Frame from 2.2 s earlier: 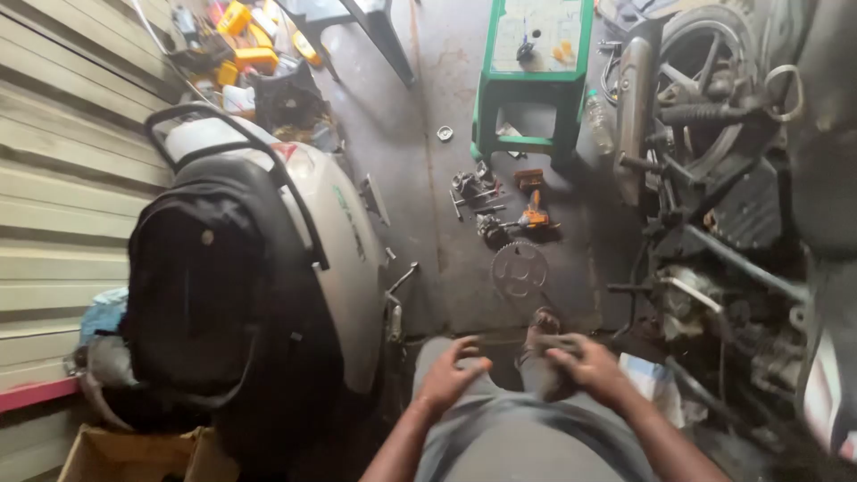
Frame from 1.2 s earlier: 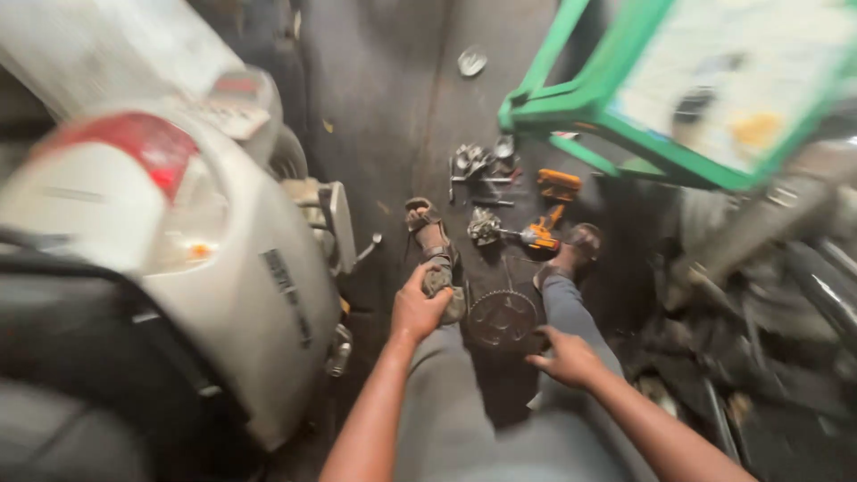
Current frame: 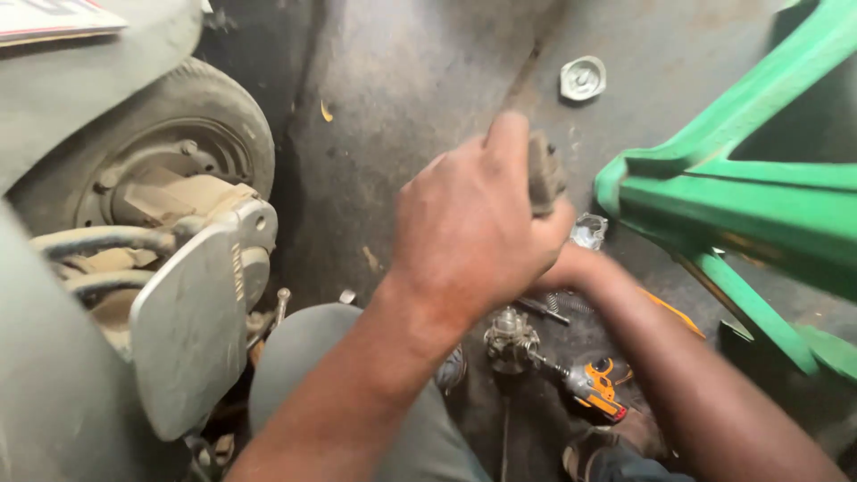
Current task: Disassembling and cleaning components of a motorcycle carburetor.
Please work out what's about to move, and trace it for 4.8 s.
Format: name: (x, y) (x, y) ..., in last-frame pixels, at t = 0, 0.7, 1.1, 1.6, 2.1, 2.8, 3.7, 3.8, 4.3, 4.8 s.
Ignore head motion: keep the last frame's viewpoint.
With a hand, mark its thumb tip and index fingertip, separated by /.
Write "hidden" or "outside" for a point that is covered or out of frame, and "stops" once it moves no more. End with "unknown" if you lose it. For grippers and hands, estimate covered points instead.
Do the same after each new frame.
dirty dark cloth rag: (541, 174) outside (719, 456) (708, 413) (683, 432) (685, 387) (702, 474) (644, 420) (661, 441) outside
left hand: (556, 197)/(513, 156) outside outside/(684, 425) outside/(645, 460) outside outside outside outside/(708, 459) (682, 480)/(720, 465) outside/(694, 448)
right hand: (494, 276)/(486, 260) outside outside (735, 476)/(717, 438) (747, 466)/(688, 396) (722, 389)/(700, 355) outside outside outside outside

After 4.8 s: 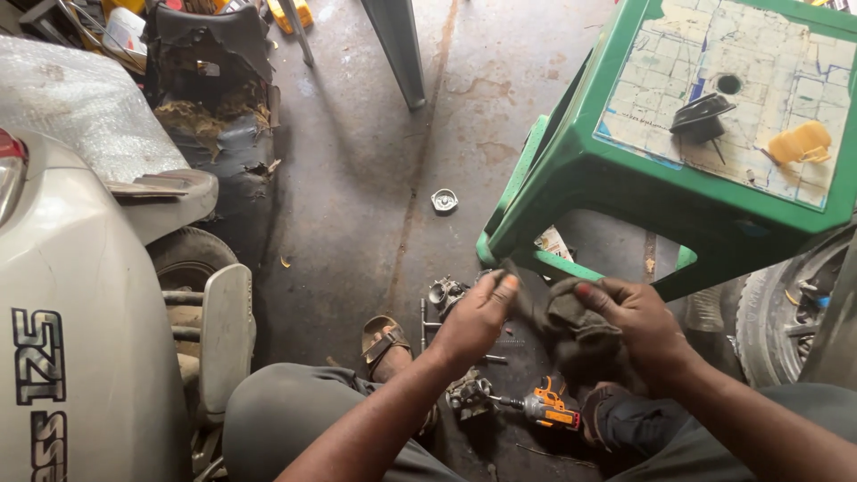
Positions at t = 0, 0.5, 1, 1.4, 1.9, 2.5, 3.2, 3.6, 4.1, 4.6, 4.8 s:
dirty dark cloth rag: (578, 328) (575, 366) (585, 343) (590, 346) (564, 419) (581, 400) (558, 409) (555, 396) stops
metal carburetor body: (447, 295) (447, 295) (447, 295) (447, 295) (455, 292) (467, 282) (512, 313) (523, 303) (525, 313) (513, 307) (510, 310)
long coil spring: hidden hidden hidden hidden hidden hidden hidden (758, 208) (810, 176) (775, 144) (775, 144)
carburetor slide with rubber diaphragm: hidden hidden hidden hidden hidden hidden (506, 329) (519, 316) (521, 329) (515, 320) (515, 321)
left hand: (504, 275)/(524, 284) (552, 322)/(546, 327) (535, 287)/(528, 274) (445, 256)/(425, 254) (470, 289)/(436, 281) (452, 254)/(464, 265) (480, 286)/(513, 290) (485, 279)/(506, 284) (490, 290)/(517, 294) (477, 284)/(494, 282) (475, 287)/(490, 282)
right hand: (583, 293)/(565, 302) (567, 323)/(565, 330) (589, 297)/(594, 313) (569, 334)/(576, 321) (580, 411)/(570, 398) (588, 390)/(575, 372) (537, 367)/(523, 326) (732, 226)/(747, 207) (780, 185)/(806, 156) (720, 246)/(746, 214) (575, 338)/(571, 315)

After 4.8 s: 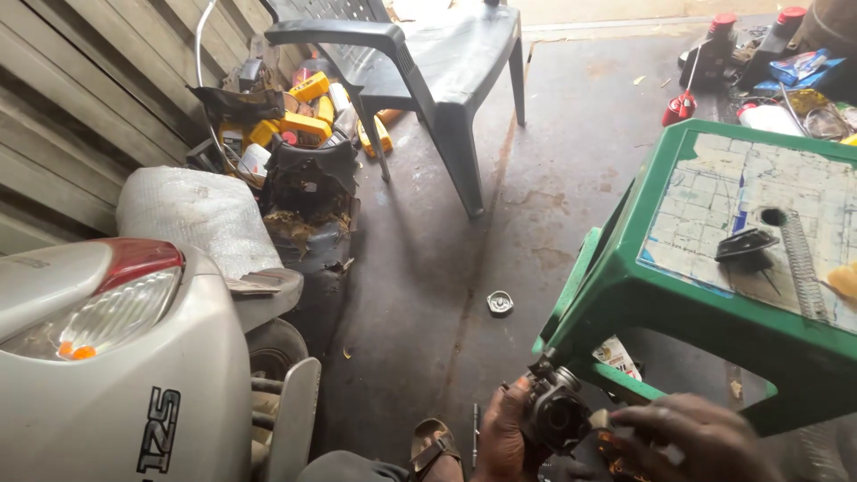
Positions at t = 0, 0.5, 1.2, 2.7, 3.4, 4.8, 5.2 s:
metal carburetor body: (553, 406) (544, 406) (561, 410) (542, 405) (498, 429) (504, 410) (504, 410)
carburetor slide with rubber diaphragm: (560, 419) (553, 418) (582, 436) (584, 423) (612, 426) (601, 425) (589, 419)
left hand: (519, 380)/(536, 377) (510, 387)/(525, 390) (542, 405)/(541, 405) (528, 392)/(525, 393) (503, 415)/(490, 416) (589, 442)/(601, 443) (591, 448)/(583, 422)
right hand: (625, 445)/(619, 419) (610, 474)/(592, 432) outside/(580, 441) (576, 450)/(588, 427) (612, 453)/(619, 432) (628, 461)/(622, 424) (624, 446)/(620, 419)

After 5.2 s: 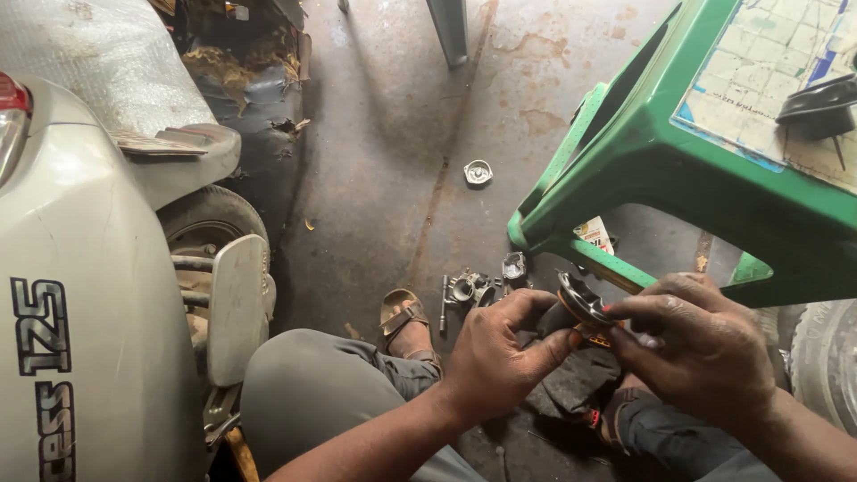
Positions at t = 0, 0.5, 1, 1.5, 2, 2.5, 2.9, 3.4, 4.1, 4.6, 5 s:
left hand: (577, 339)/(570, 310) (568, 337)/(565, 305) (560, 331)/(558, 298) (558, 322)/(549, 296) (558, 322)/(550, 297) (553, 324)/(550, 303) (572, 342)/(561, 311) (569, 344)/(551, 311) (569, 345)/(563, 319) (552, 328)/(557, 297) (539, 322)/(548, 289)
right hand: (611, 333)/(614, 306) (602, 349)/(609, 311) (588, 342)/(589, 310) (590, 335)/(596, 323) (596, 344)/(601, 330) (596, 343)/(597, 330) (611, 337)/(608, 326) (623, 317)/(608, 314) (621, 305)/(603, 313) (593, 317)/(586, 318) (587, 326)/(588, 318)

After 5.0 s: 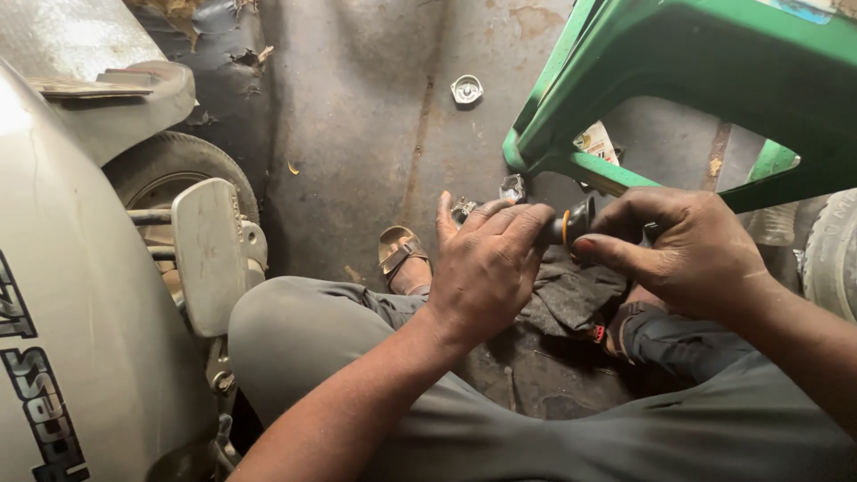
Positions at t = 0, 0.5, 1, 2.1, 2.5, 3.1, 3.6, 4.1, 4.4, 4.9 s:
carburetor slide with rubber diaphragm: (572, 226) (551, 212) (535, 214) (517, 254) (519, 234) (482, 189) (502, 202) (529, 250) (540, 261) (544, 263)
black-handled screwdriver: hidden hidden hidden hidden (552, 295) (572, 279) (705, 242) (648, 283) (633, 301) (614, 293)
left hand: (538, 246)/(547, 210) (526, 224)/(539, 178) (505, 214)/(521, 177) (504, 240)/(511, 204) (503, 247)/(512, 193) (517, 208)/(524, 186) (505, 216)/(489, 170) (554, 248)/(539, 218) (563, 260)/(554, 233) (565, 262)/(560, 235)
right hand: (592, 246)/(592, 237) (558, 267)/(558, 252) (571, 253)/(562, 240) (508, 275)/(501, 256) (584, 317)/(564, 274) (595, 305)/(590, 271) (689, 281)/(657, 238) (668, 313)/(679, 275) (635, 320)/(661, 268) (615, 325)/(627, 273)

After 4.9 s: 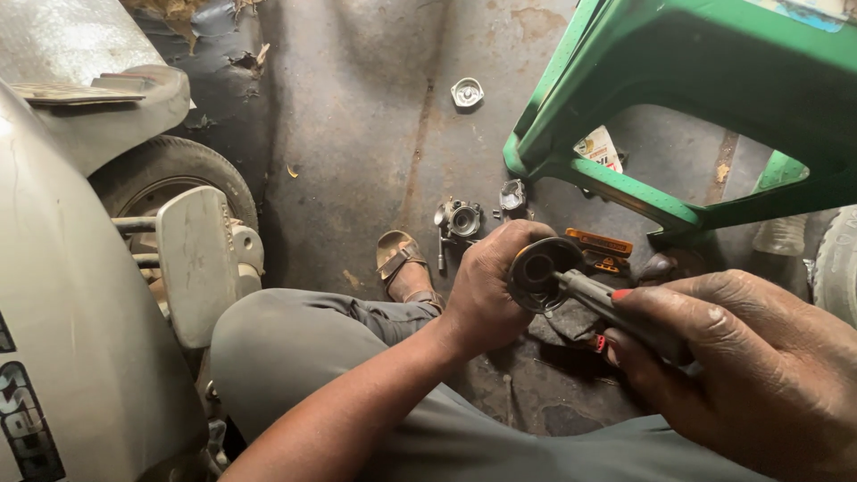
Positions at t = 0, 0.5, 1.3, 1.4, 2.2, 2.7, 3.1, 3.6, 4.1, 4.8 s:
black-handled screwdriver: (616, 309) (613, 315) (610, 319) (610, 319) (574, 297) (586, 295) (588, 288) (596, 290) (586, 293) (654, 294)
left hand: (565, 273)/(560, 244) (572, 278)/(559, 250) (571, 277)/(561, 253) (572, 277)/(561, 253) (558, 282)/(551, 264) (569, 290)/(561, 273) (569, 291)/(560, 271) (568, 280)/(561, 264) (561, 279)/(545, 260) (558, 278)/(551, 259)
right hand: (616, 342)/(630, 288) (609, 348)/(624, 289) (604, 354)/(617, 289) (607, 353)/(617, 289) (616, 352)/(595, 285) (608, 353)/(610, 295) (621, 344)/(611, 298) (609, 334)/(620, 293) (603, 333)/(610, 293) (652, 341)/(648, 324)

